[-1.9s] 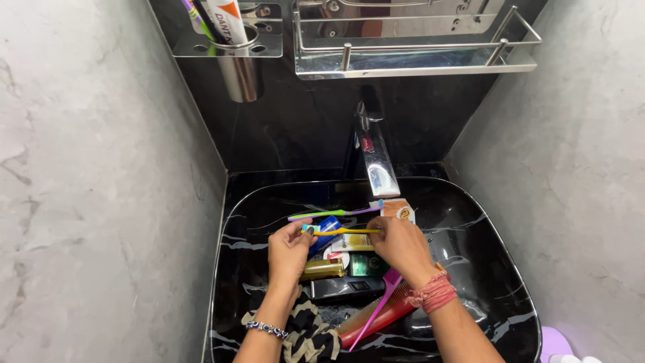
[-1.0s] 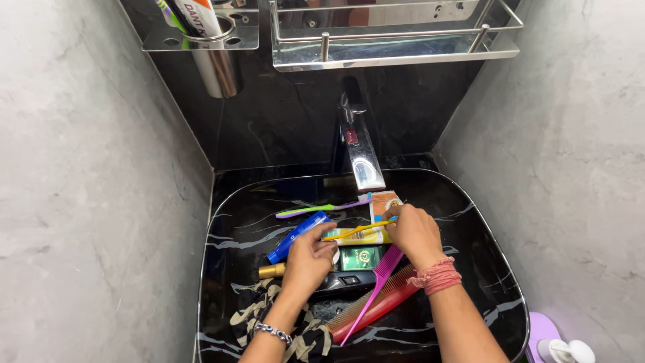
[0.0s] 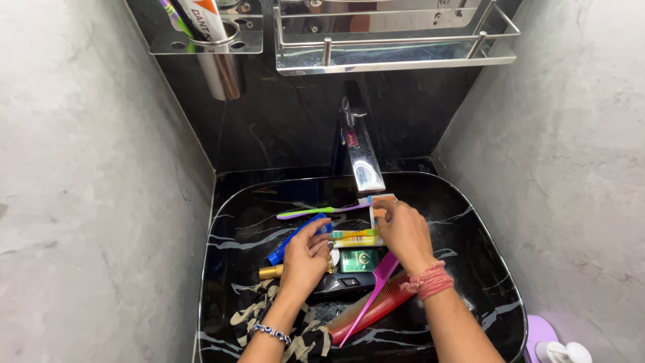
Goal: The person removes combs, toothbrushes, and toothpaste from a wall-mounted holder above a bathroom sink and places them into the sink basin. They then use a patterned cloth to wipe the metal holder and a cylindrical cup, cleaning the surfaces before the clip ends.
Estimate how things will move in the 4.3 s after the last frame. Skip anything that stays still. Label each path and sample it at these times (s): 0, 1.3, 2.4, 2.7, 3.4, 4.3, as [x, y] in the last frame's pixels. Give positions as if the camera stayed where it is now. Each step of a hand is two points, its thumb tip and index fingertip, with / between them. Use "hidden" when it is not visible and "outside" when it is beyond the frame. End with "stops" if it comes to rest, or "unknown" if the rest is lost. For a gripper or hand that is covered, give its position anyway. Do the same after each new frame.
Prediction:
white Dant Kanti toothpaste tube: [208, 22] [208, 22] [208, 22] [208, 22] [198, 4] outside
left hand: [325, 247]/[328, 219] [270, 203]/[262, 184] [201, 52]/[180, 15] [197, 40]/[170, 2] [190, 33]/outside [181, 26]/outside
right hand: [383, 219]/[376, 204] [287, 212]/[283, 190] [209, 61]/[207, 26] [210, 39]/[214, 3] outside outside

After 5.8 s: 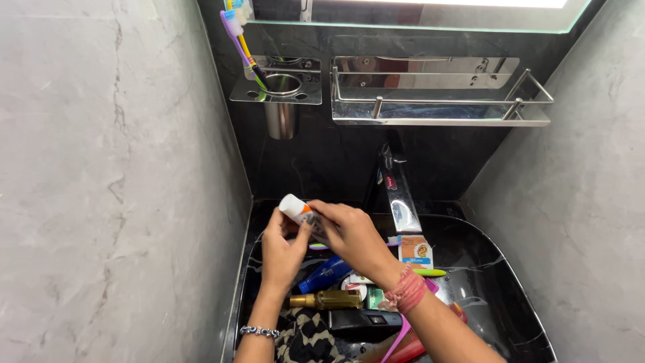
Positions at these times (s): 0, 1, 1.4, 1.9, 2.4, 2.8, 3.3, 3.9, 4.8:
white Dant Kanti toothpaste tube: [315, 224] [381, 244] [392, 247] [397, 251] [395, 272] stops
left hand: [312, 219]/[305, 209] [351, 244]/[344, 233] [358, 252]/[354, 237] [361, 262]/[359, 243] [345, 255]/[345, 234] [332, 244]/[329, 227] [329, 241]/[327, 227] [325, 245]/[318, 229] [264, 134]/[260, 116]
right hand: [317, 219]/[309, 201] [403, 248]/[407, 222] [411, 252]/[420, 228] [422, 252]/[425, 228] [420, 248]/[417, 224] [412, 246]/[403, 229] [390, 252]/[383, 238] [356, 266]/[354, 252] [300, 140]/[293, 119]

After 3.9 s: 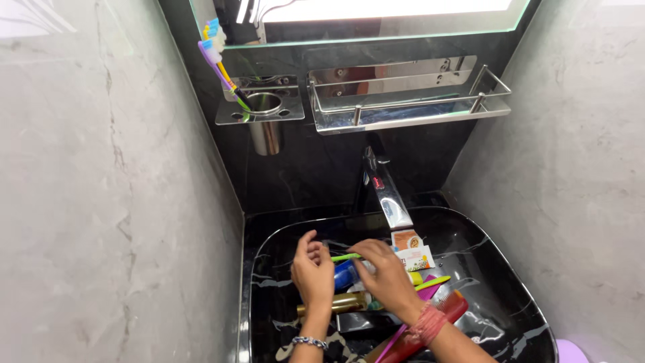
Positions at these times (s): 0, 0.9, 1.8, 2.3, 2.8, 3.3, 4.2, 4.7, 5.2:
thin black stick: [246, 101] [246, 101] [243, 96] [234, 91] [270, 169] [312, 233] [314, 251] [345, 260] [359, 262]
left hand: [324, 246]/[315, 232] [255, 148]/[248, 131] [238, 102]/[232, 78] [218, 78]/[207, 40] [252, 145]/[248, 118] [287, 199]/[288, 192] [280, 240]/[285, 237] [313, 250]/[316, 247] [327, 262]/[330, 260]
right hand: [355, 263]/[352, 249] [290, 150]/[281, 131] [245, 86]/[234, 73] [228, 59]/[210, 33] [265, 137]/[251, 111] [297, 205]/[287, 185] [345, 261]/[337, 250] [371, 261]/[365, 251] [392, 259]/[384, 247]

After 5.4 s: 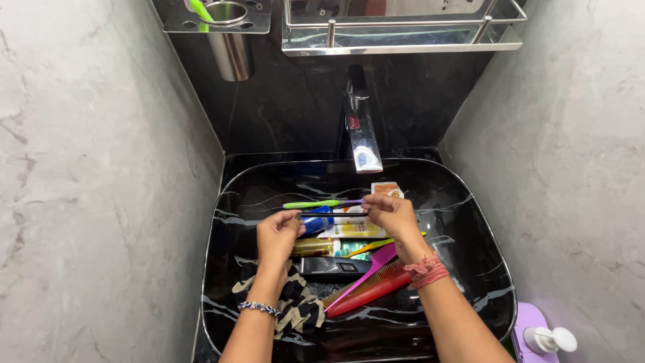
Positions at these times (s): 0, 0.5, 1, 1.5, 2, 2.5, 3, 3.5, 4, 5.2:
thin black stick: [333, 214] [338, 229] stops
left hand: [298, 217]/[301, 212] [303, 222]/[304, 213] [300, 221]/[302, 212] [297, 220]/[299, 211] [280, 210]/[279, 197] [255, 169]/[251, 155] [203, 69]/[197, 56] [173, 13]/outside outside outside
right hand: [369, 212]/[364, 200] [370, 209]/[366, 195] [369, 211]/[364, 197] [358, 219]/[351, 205] [325, 226]/[321, 219] [279, 186]/[271, 175] [227, 79]/[218, 64] [206, 16]/outside [191, 10]/outside [192, 2]/outside

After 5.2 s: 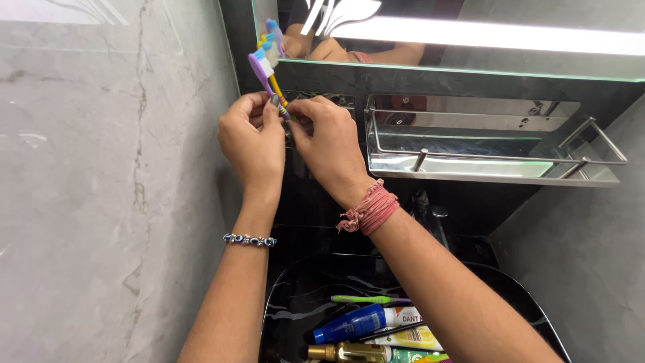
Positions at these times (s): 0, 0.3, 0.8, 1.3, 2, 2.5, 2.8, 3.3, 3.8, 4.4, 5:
purple and green toothbrush: [286, 115] [289, 111] [247, 130] [258, 246] [338, 324] [378, 341] [392, 348] [406, 352] [406, 358] outside outside
left hand: [270, 102]/[272, 98] [264, 93]/[265, 90] [223, 120]/[223, 121] [230, 222]/[228, 216] [311, 301]/[307, 293] [353, 331]/[353, 325] [355, 337]/[354, 332] [360, 343]/[357, 330] [353, 343]/[350, 322] stops
right hand: [291, 121]/[289, 107] [287, 115]/[284, 99] [281, 140]/[271, 121] [281, 265]/[270, 239] [357, 340]/[350, 319] [401, 351]/[395, 330] [417, 352]/[407, 335] [435, 349]/[419, 326] [426, 362]/[413, 327] [423, 359]/[411, 326] [404, 360]/[397, 333]

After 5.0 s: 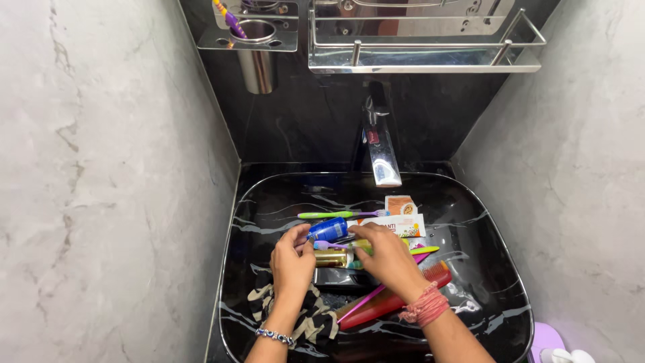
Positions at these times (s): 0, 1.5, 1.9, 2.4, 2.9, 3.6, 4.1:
yellow and purple toothbrush: [230, 18] [230, 18] [230, 18] [220, 11] [213, 9] [184, 25] [213, 113]
left hand: [309, 242]/[307, 225] [255, 119]/[246, 92] [213, 40]/[201, 15] outside outside [146, 16]/outside [166, 101]/[139, 80]
right hand: [356, 249]/[351, 230] [265, 115]/[255, 80] [231, 41]/outside [225, 15]/outside [216, 15]/outside [200, 30]/[175, 5] [230, 125]/[202, 99]

